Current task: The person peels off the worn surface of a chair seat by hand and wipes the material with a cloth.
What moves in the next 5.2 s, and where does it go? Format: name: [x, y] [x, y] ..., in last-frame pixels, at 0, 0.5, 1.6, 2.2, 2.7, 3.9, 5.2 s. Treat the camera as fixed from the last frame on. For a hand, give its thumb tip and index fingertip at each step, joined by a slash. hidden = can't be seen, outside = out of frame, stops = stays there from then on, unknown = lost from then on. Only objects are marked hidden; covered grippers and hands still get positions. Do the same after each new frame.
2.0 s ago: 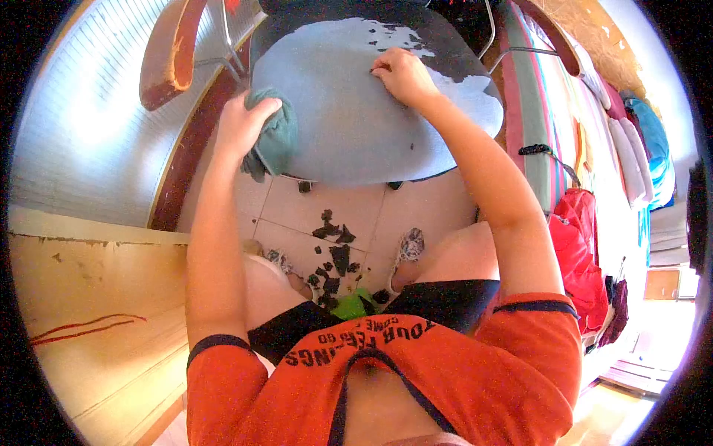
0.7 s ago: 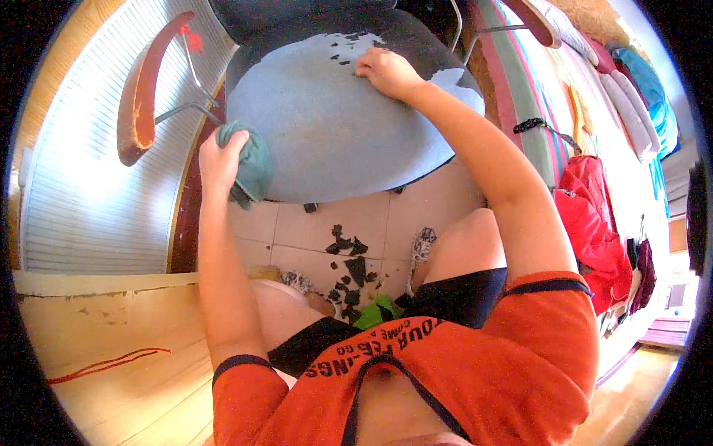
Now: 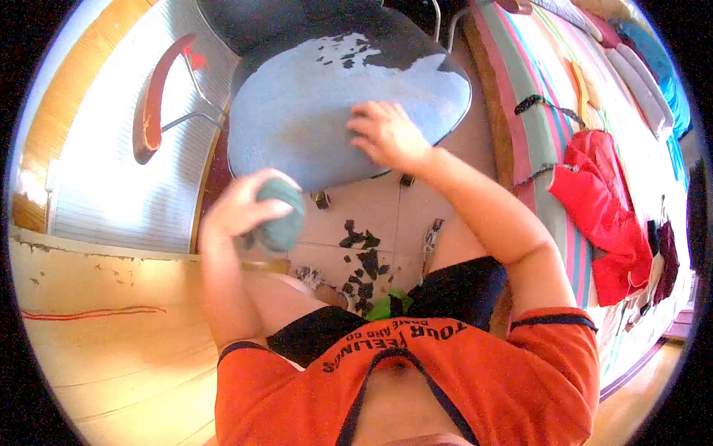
green cloth: [278, 214] [379, 269] stops
worn office chair with wooden armrests: [340, 103] [346, 106] [339, 103] [339, 103] [339, 103] [336, 96] [330, 90]
triangular black leather scrap: hidden hidden [419, 82] [446, 89] [444, 102] [414, 228] [414, 228]
left hand: [287, 208]/[292, 189] [378, 247]/[380, 228] [421, 85]/[419, 77] [386, 83]/[378, 74] [383, 73]/[380, 71] [351, 37]/[351, 32] [376, 57]/[369, 55]
right hand: [357, 144]/[353, 127] [360, 136]/[361, 103] [429, 93]/[436, 90] [464, 76]/[458, 82] [453, 85]/[451, 95] [405, 34]/[410, 35] [446, 39]/[449, 43]

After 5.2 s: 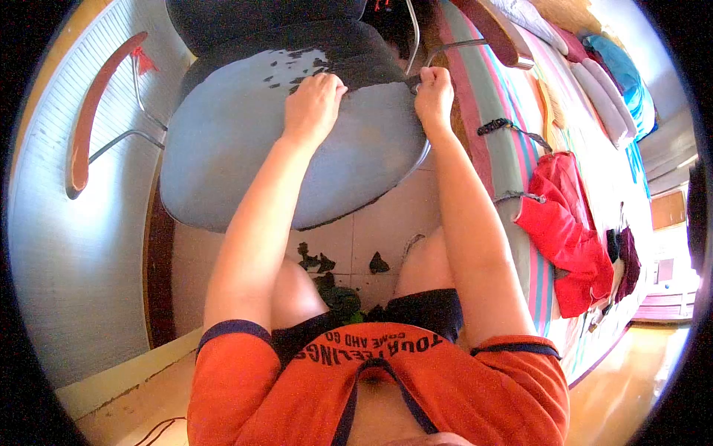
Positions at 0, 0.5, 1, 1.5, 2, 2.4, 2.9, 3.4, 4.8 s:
narrow black leather strip: [413, 81] [437, 115] [417, 149] [395, 184] [374, 218] stops
left hand: [347, 90]/[339, 88] [341, 80]/[331, 81] [340, 77]/[339, 77] [343, 100]/[329, 83] [306, 66]/[298, 69] [341, 171]/[343, 173] [312, 97]/[303, 84] [316, 94]/[308, 93] [302, 96]/[291, 93]
right hand: [425, 70]/[426, 74] [455, 120]/[449, 119] [368, 100]/[377, 69] [413, 51]/[409, 59] [404, 115]/[410, 114] [326, 96]/[319, 83] [332, 91]/[328, 84] [335, 72]/[330, 66] [329, 81]/[336, 78]

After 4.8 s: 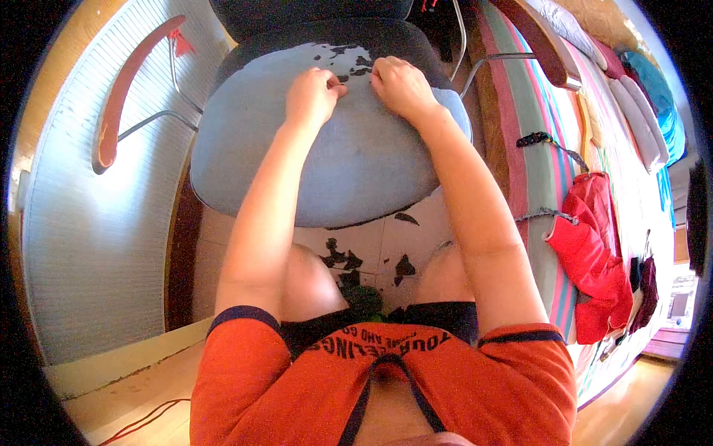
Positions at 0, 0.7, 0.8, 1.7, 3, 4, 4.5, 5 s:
left hand: [344, 89]/[333, 86] [337, 115]/[335, 118] [336, 110]/[340, 109] [327, 72]/[320, 76] [343, 146]/[335, 121] [379, 188]/[381, 186] [347, 153]/[331, 110] [346, 160]/[342, 118]
right hand: [372, 76]/[380, 74] [379, 86]/[384, 78] [377, 84]/[384, 76] [388, 75]/[389, 75] [406, 184]/[411, 180] [408, 167]/[390, 158] [392, 100]/[396, 79] [389, 83]/[393, 77]

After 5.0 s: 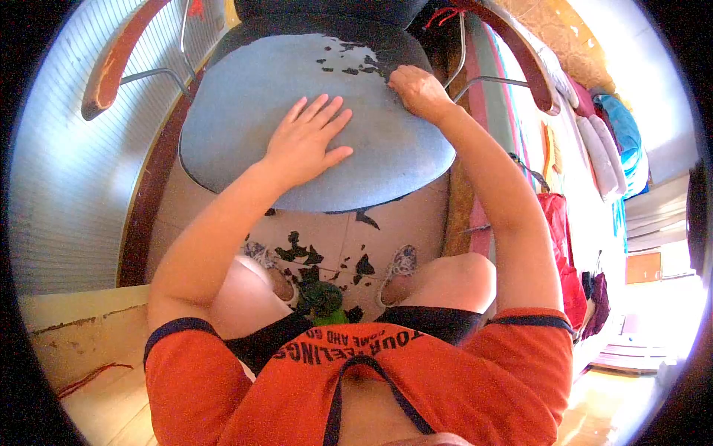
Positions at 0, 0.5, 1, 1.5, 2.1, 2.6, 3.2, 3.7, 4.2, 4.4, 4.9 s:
crumpled black leather scrap: [393, 83] [441, 76] [443, 94] [443, 85] [452, 111] [448, 122] [450, 113] [451, 117] [472, 145] hidden hidden
left hand: [345, 150]/[348, 110] [346, 148]/[348, 113] [343, 148]/[343, 112] [344, 145]/[347, 110] [324, 147]/[333, 114] [315, 144]/[324, 114] [319, 147]/[324, 115] [321, 151]/[327, 119] [324, 151]/[330, 118] [330, 152]/[334, 117] [329, 155]/[330, 119]
right hand: [390, 88]/[395, 84] [451, 60]/[443, 60] [436, 95]/[446, 96] [445, 83]/[450, 88] [466, 110]/[461, 117] [460, 128]/[454, 134] [446, 112]/[450, 123] [451, 118]/[449, 129] [469, 141]/[473, 143] [438, 177]/[430, 175] [346, 83]/[348, 73]

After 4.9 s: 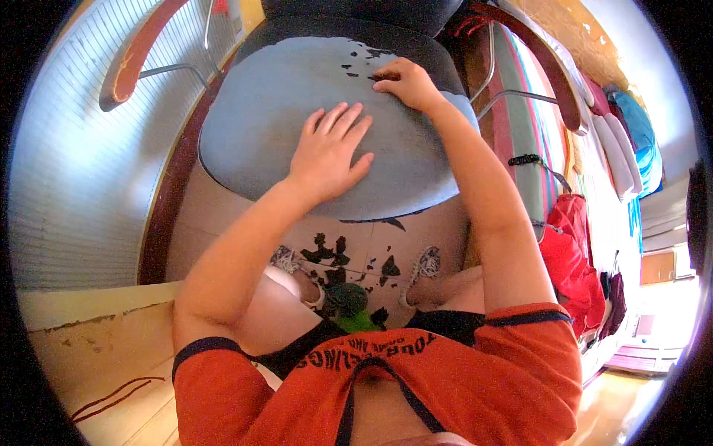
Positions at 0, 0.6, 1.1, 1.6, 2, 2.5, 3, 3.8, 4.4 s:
right hand: [378, 83]/[379, 72] [418, 51]/[413, 43] [408, 78]/[411, 74] [406, 77]/[410, 69] [421, 68]/[424, 63] [403, 71]/[408, 60] [393, 72]/[396, 68] [421, 136]/[422, 139] [407, 75]/[412, 66]

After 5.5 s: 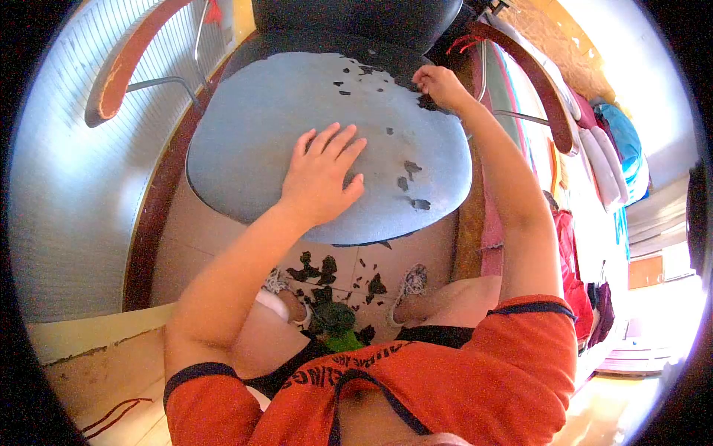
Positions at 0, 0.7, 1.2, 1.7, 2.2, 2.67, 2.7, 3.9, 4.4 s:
small black leather scrap: hidden hidden hidden hidden [470, 107] [470, 223] [462, 228] [385, 286] [385, 286]
right hand: [422, 78]/[419, 75] [445, 88]/[443, 82] [416, 103]/[420, 95] [462, 74]/[463, 69] [463, 103]/[467, 108] [469, 229]/[466, 221] [460, 241]/[456, 232] [455, 82]/[456, 79] [434, 99]/[431, 91]

